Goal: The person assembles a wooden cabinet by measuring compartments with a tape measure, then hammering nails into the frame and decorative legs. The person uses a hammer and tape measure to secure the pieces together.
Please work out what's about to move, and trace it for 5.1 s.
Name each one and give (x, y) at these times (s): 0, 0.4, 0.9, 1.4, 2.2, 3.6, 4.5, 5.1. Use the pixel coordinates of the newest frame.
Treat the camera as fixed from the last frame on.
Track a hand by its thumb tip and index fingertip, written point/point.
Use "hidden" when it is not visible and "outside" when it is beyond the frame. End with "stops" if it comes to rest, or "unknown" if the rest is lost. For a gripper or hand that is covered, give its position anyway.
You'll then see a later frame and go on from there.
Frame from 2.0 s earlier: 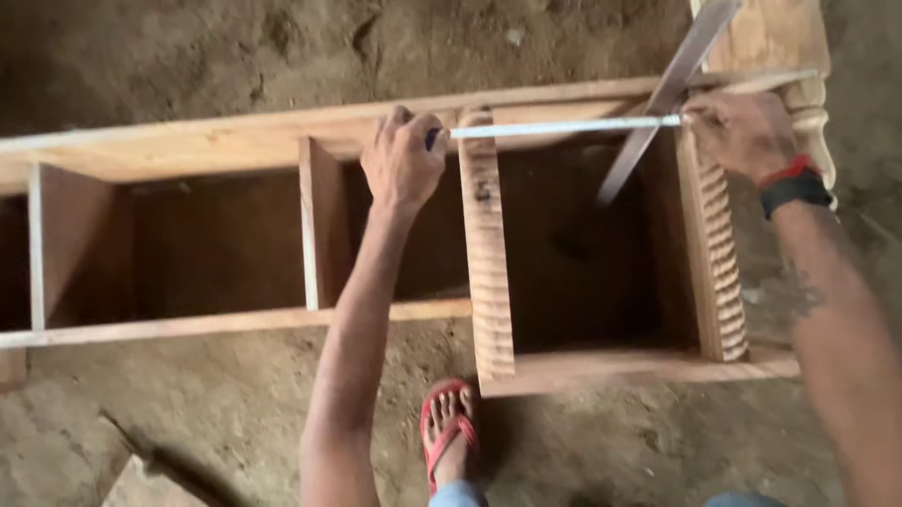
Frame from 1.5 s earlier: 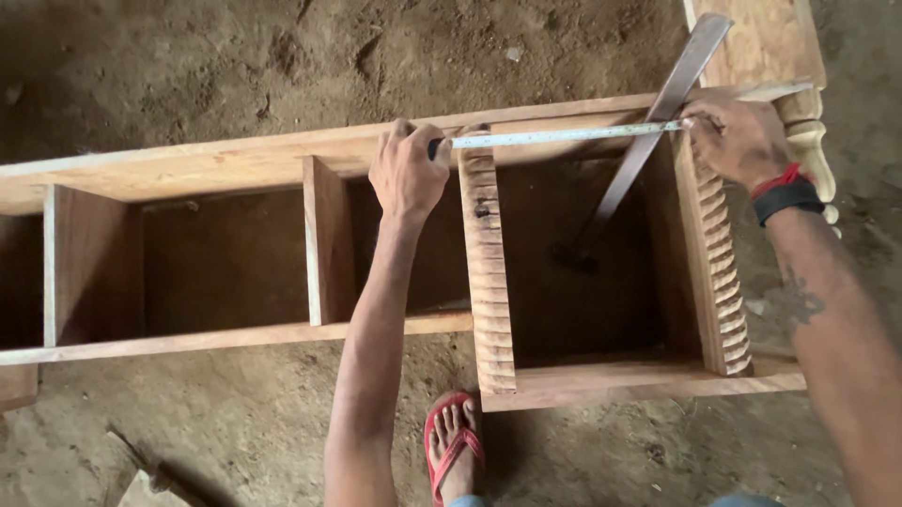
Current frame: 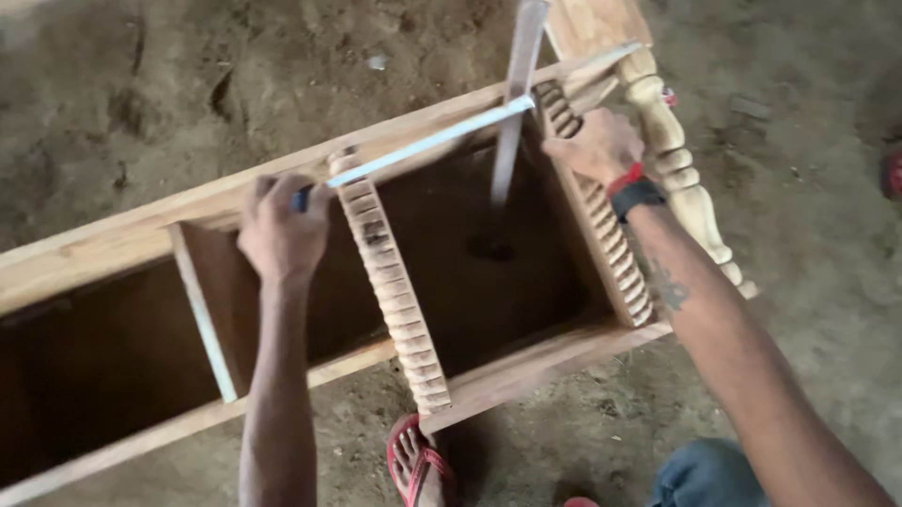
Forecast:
blue tape measure: (300, 200) (260, 262) (282, 294) (299, 319) stops
wooden-handled hammer: (512, 127) (512, 127) (512, 127) (502, 154) (502, 282) (539, 209) (545, 194) (509, 318)
left hand: (322, 189)/(306, 186) (296, 255)/(239, 223) (286, 232)/(279, 233) (497, 207)/(500, 198) (511, 253)/(496, 246) (580, 217)/(547, 177) (592, 208)/(570, 164) (545, 252)/(531, 257)
right hand: (547, 149)/(573, 140) (550, 143)/(578, 142) (556, 159)/(577, 150) (554, 156)/(579, 148) (572, 168)/(587, 158) (571, 178)/(581, 177) (564, 177)/(575, 174) (569, 168)/(580, 164)

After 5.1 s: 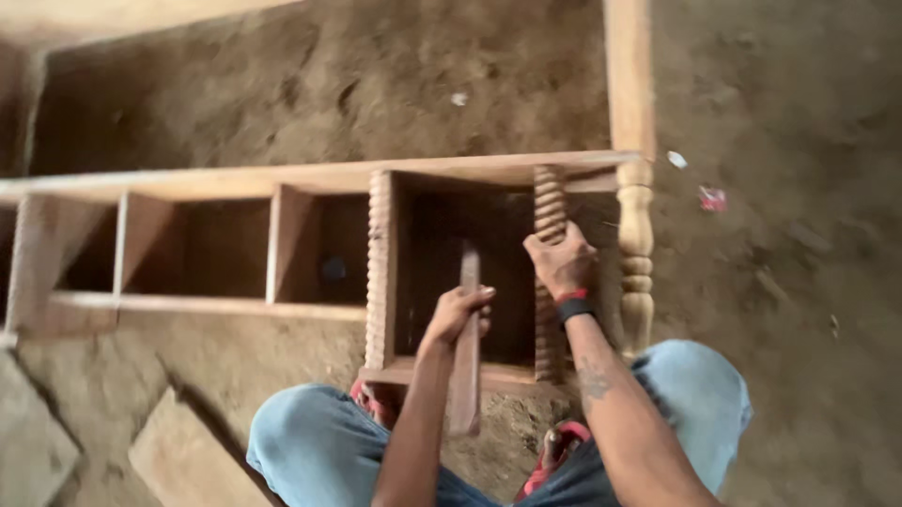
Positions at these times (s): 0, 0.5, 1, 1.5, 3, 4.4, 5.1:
blue tape measure: (334, 269) (334, 269) (354, 249) (386, 218) (334, 167) (323, 335) (350, 337)
wooden-handled hammer: (468, 331) (488, 350) stops
left hand: (488, 290)/(484, 289) (441, 315)/(437, 283) (349, 259)/(358, 240) (402, 226)/(394, 220) (361, 169)/(355, 167) (341, 332)/(337, 326) (359, 335)/(354, 329)
right hand: (534, 233)/(551, 232) (545, 226)/(566, 222) (546, 229)/(570, 226) (487, 206)/(491, 197) (546, 156)/(550, 152) (534, 338)/(533, 331) (554, 340)/(555, 329)

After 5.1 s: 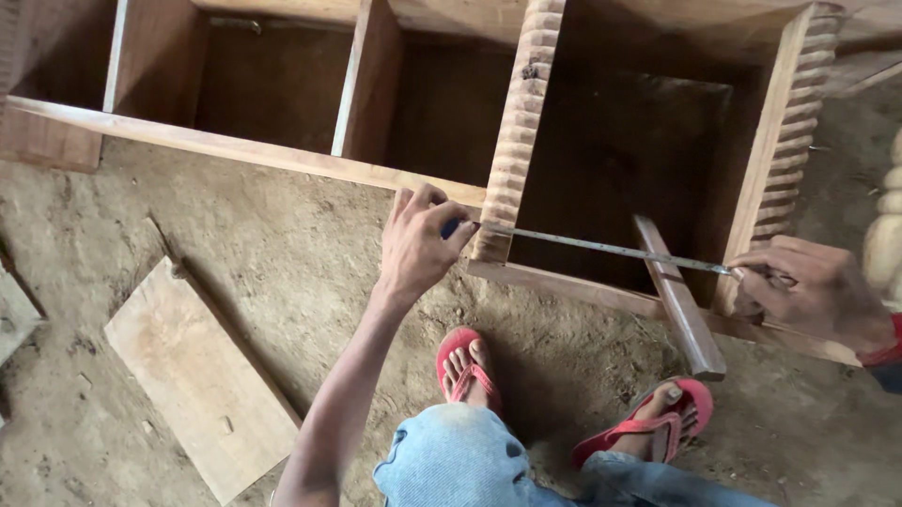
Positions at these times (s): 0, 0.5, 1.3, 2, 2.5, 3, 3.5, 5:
blue tape measure: (450, 227) (452, 224) (431, 260) (439, 313) stops
wooden-handled hammer: (665, 275) (665, 275) (665, 275) (665, 275) (639, 273) (693, 179) (714, 185) (347, 218)
left hand: (473, 224)/(463, 216) (472, 223)/(463, 215) (469, 268)/(428, 210) (431, 297)/(425, 291) (648, 235)/(610, 211) (704, 138)/(648, 93) (750, 131)/(716, 93) (372, 222)/(365, 213)
right hand: (738, 279)/(740, 265) (747, 278)/(747, 266) (813, 113)/(823, 121) (757, 84)/(793, 93) (754, 80)/(798, 84) (761, 75)/(797, 83) (757, 81)/(798, 83) (545, 57)/(582, 66)

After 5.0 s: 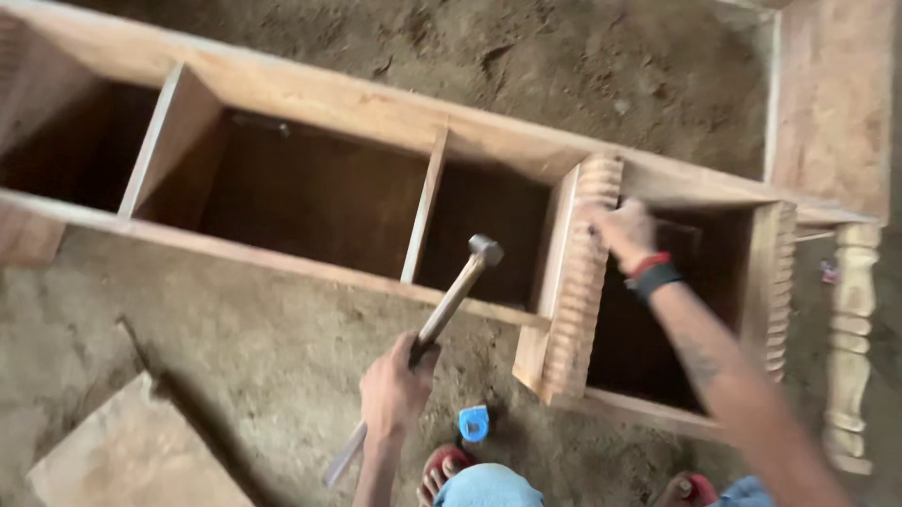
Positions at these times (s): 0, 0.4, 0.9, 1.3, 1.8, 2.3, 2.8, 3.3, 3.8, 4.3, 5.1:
wooden-handled hammer: (419, 348) (424, 235) (692, 121) (694, 119) (669, 132) (622, 131) (550, 162) (497, 322) (502, 357) (475, 323) (475, 323)
left hand: (438, 349)/(425, 338) (445, 251)/(452, 195) (666, 176)/(677, 167) (672, 137)/(668, 139) (619, 174)/(621, 171) (653, 172)/(649, 170) (559, 178)/(544, 170) (509, 279)/(503, 290) (522, 350)/(514, 353) (481, 360)/(461, 317) (496, 342)/(468, 335)
right hand: (580, 207)/(602, 213) (563, 215)/(607, 216) (562, 246)/(593, 244) (556, 249)/(597, 241) (561, 242)/(592, 239) (555, 236)/(588, 248) (557, 230)/(591, 242) (573, 220)/(595, 237) (632, 204)/(632, 212) (634, 168)/(641, 183) (639, 200)/(646, 210)

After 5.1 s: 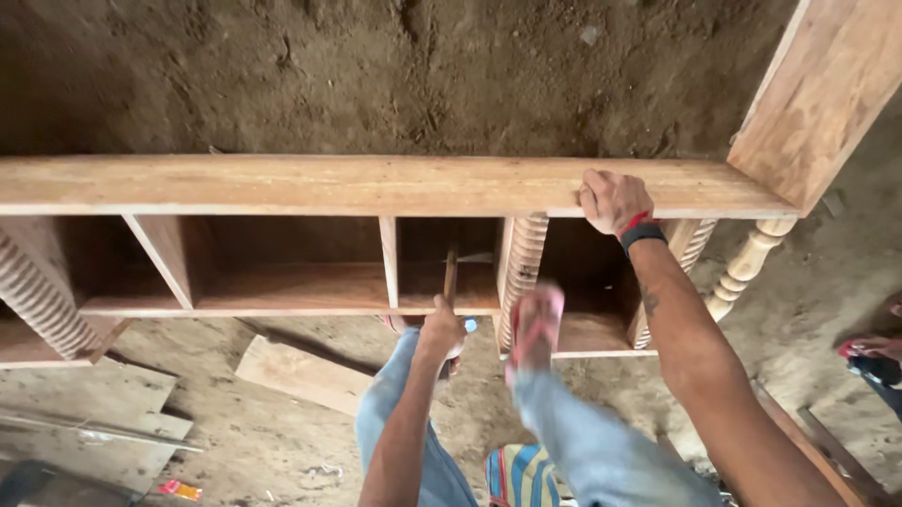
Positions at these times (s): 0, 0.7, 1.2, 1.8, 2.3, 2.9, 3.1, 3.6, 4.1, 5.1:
wooden-handled hammer: (450, 293) (413, 289) (460, 302) (461, 275) (463, 270) (496, 297) (464, 266) (492, 287) (474, 254) (500, 294)
left hand: (462, 322)/(445, 311) (436, 275)/(421, 262) (448, 314)/(450, 292) (449, 290)/(453, 277) (456, 286)/(453, 279) (468, 290)/(465, 283) (457, 285)/(452, 276) (463, 287)/(458, 279) (466, 281)/(457, 269) (490, 299)/(487, 279)
right hand: (582, 186)/(589, 191) (581, 216)/(590, 192) (619, 210)/(615, 190) (624, 210)/(615, 187) (626, 208)/(617, 186) (627, 210)/(617, 187) (627, 204)/(617, 183) (628, 209)/(618, 186) (629, 209)/(628, 187) (629, 207)/(626, 180)

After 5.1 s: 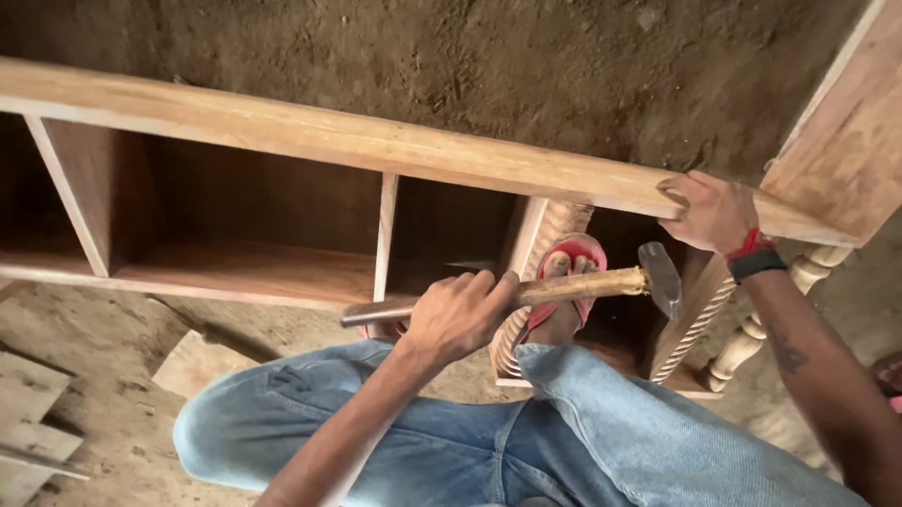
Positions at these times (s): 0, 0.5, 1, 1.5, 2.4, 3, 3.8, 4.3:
wooden-handled hammer: (521, 293) (490, 268) (506, 283) (468, 264) (468, 266) (453, 220) (466, 205) (468, 165)
small metal nails: hidden hidden hidden hidden hidden (639, 166) (580, 179) (556, 173)
left hand: (506, 298)/(507, 272) (489, 281)/(485, 257) (487, 289)/(492, 264) (471, 273)/(465, 265) (472, 281)/(467, 266) (463, 238)/(442, 240) (479, 224)/(458, 226) (479, 187)/(459, 179)
right hand: (662, 218)/(662, 187) (660, 216)/(660, 187) (661, 217)/(661, 189) (712, 163)/(701, 171) (693, 160)/(676, 170) (638, 148)/(623, 147) (569, 197)/(563, 189) (560, 178)/(551, 177)

